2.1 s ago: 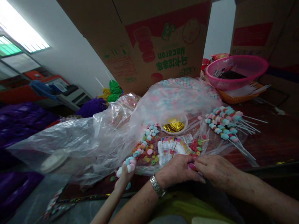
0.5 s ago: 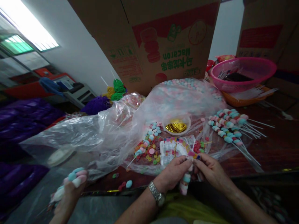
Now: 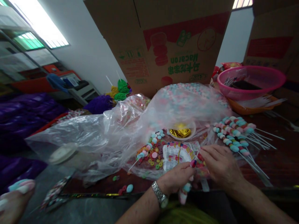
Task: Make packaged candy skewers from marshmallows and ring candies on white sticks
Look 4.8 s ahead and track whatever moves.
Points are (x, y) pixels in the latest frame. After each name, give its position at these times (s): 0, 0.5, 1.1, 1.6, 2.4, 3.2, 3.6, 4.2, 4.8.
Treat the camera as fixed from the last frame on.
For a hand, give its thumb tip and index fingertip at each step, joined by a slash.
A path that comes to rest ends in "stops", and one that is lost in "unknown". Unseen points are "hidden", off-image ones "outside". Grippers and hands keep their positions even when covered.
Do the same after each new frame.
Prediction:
pastel marshmallow skewer: (186, 188) (173, 185) (159, 181) (159, 191) (164, 185) (162, 179) (163, 157) (169, 171) hidden
clear printed candy wrapper: (190, 177) (176, 176) (160, 175) (160, 183) (165, 179) (164, 175) (163, 164) (170, 169) hidden
gold twist tie: (179, 153) (179, 153) hidden hidden (169, 163) (164, 171) (161, 177) hidden hidden
left hand: (197, 171)/(197, 180) (188, 182)/(188, 181) (163, 161)/(164, 166) (163, 169)/(165, 171) (169, 167)/(168, 174) (167, 161)/(168, 151) (126, 142)/(151, 140) (169, 166)/(172, 158) (176, 152)/(174, 147)
right hand: (203, 165)/(196, 163) (193, 182)/(196, 197) unknown

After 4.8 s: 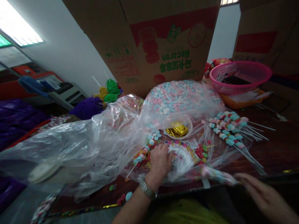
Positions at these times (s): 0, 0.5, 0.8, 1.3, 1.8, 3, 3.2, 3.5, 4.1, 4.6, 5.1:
pastel marshmallow skewer: hidden hidden hidden hidden hidden (203, 160) (197, 164) (189, 163) (185, 168) (183, 165) (170, 188)
clear printed candy wrapper: hidden hidden (175, 158) (184, 155) (193, 157) (197, 160) (194, 165) (188, 164) (185, 168) (183, 165) (172, 186)
left hand: (176, 154)/(173, 148) (171, 146)/(166, 143) (166, 145)/(167, 144) (182, 158)/(181, 159) (190, 161)/(188, 164) (193, 169)/(189, 156) (199, 179)/(190, 166) (200, 177)/(191, 171) (189, 175)/(189, 174) (187, 169)/(187, 168) (187, 165)/(186, 171)

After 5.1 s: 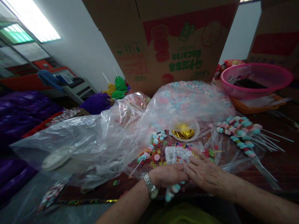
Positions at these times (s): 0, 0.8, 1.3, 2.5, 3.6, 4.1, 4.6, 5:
pastel marshmallow skewer: (174, 189) (158, 182) (163, 181) (164, 180) (165, 177) (169, 185) (166, 186) (167, 181)
clear printed candy wrapper: (176, 187) (159, 178) (163, 177) (165, 176) (165, 174) (170, 181) (167, 182) (168, 178)
gold twist tie: hidden hidden hidden (187, 128) (168, 154) (170, 161) (172, 163) hidden
left hand: (193, 167)/(192, 174) (164, 161)/(164, 169) (167, 160)/(169, 165) (169, 160)/(170, 165) (169, 156)/(172, 161) (173, 167)/(172, 173) (172, 167)/(174, 170) (171, 163)/(169, 153)
right hand: (192, 173)/(185, 171) (174, 135)/(175, 132) (184, 131)/(183, 132) (185, 129)/(187, 128) (173, 161)/(164, 157) (174, 166)/(166, 148) (170, 169)/(169, 173) (173, 164)/(175, 172)

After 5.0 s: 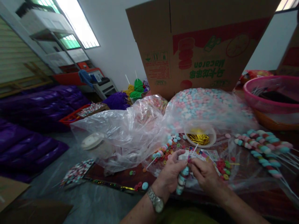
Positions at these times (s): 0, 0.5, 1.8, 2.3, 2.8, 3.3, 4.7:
pastel marshmallow skewer: (183, 179) (193, 163) hidden hidden hidden hidden hidden
clear printed candy wrapper: (184, 175) (193, 163) hidden hidden hidden hidden hidden
clear printed candy wrapper: hidden hidden (197, 161) (208, 163) (212, 161) (205, 160) (208, 174)
left hand: (188, 162)/(185, 153) (150, 140)/(173, 153) (192, 149)/(193, 149) (205, 164)/(203, 166) (210, 167)/(207, 171) (196, 158)/(197, 163) (220, 190)/(209, 178)

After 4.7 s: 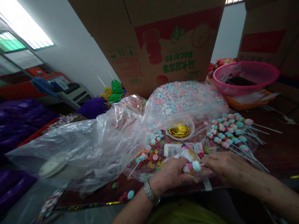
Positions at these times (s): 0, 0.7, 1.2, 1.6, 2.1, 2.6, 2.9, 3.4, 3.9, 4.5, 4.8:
pastel marshmallow skewer: (191, 167) (188, 166) (190, 175) (190, 170) (191, 166) (183, 173) (180, 178) (178, 187) (174, 190) (166, 162) (157, 172)
clear printed candy wrapper: (188, 168) (187, 166) (189, 176) (190, 170) (191, 165) (187, 168) (184, 169) (181, 176) (175, 187) (166, 160) (156, 168)
left hand: (198, 182)/(190, 171) (192, 182)/(187, 165) (192, 205)/(192, 192) (198, 181)/(192, 169) (199, 178)/(193, 151) (189, 169)/(190, 171) (187, 165)/(189, 167) (187, 167)/(189, 170) (186, 171)/(187, 174) (167, 160)/(169, 167) (159, 155)/(161, 161)
right hand: (214, 166)/(205, 166) (207, 157)/(206, 164) (211, 171)/(204, 167) (209, 172)/(205, 171) (200, 167)/(194, 166) unknown

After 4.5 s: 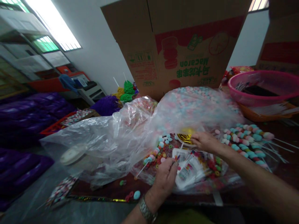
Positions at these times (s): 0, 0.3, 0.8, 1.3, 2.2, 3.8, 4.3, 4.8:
pastel marshmallow skewer: (176, 166) (166, 175) (172, 177) (174, 180) (176, 162) hidden hidden hidden
clear printed candy wrapper: (176, 164) (166, 171) (172, 174) (175, 174) (178, 161) hidden hidden hidden
gold twist tie: hidden hidden (173, 157) (177, 162) (183, 159) hidden hidden hidden
left hand: (178, 164)/(179, 172) (169, 158)/(170, 164) (176, 159)/(178, 163) (177, 161)/(179, 168) (180, 162)/(176, 159) (194, 162)/(193, 163) (193, 166)/(192, 169) (198, 172)/(194, 176)
right hand: (188, 144)/(192, 150) (186, 136)/(187, 133) (177, 162)/(168, 154) (179, 161)/(177, 149) (186, 166)/(183, 170) (233, 177)/(233, 167) (200, 164)/(198, 155) (205, 170)/(205, 173)

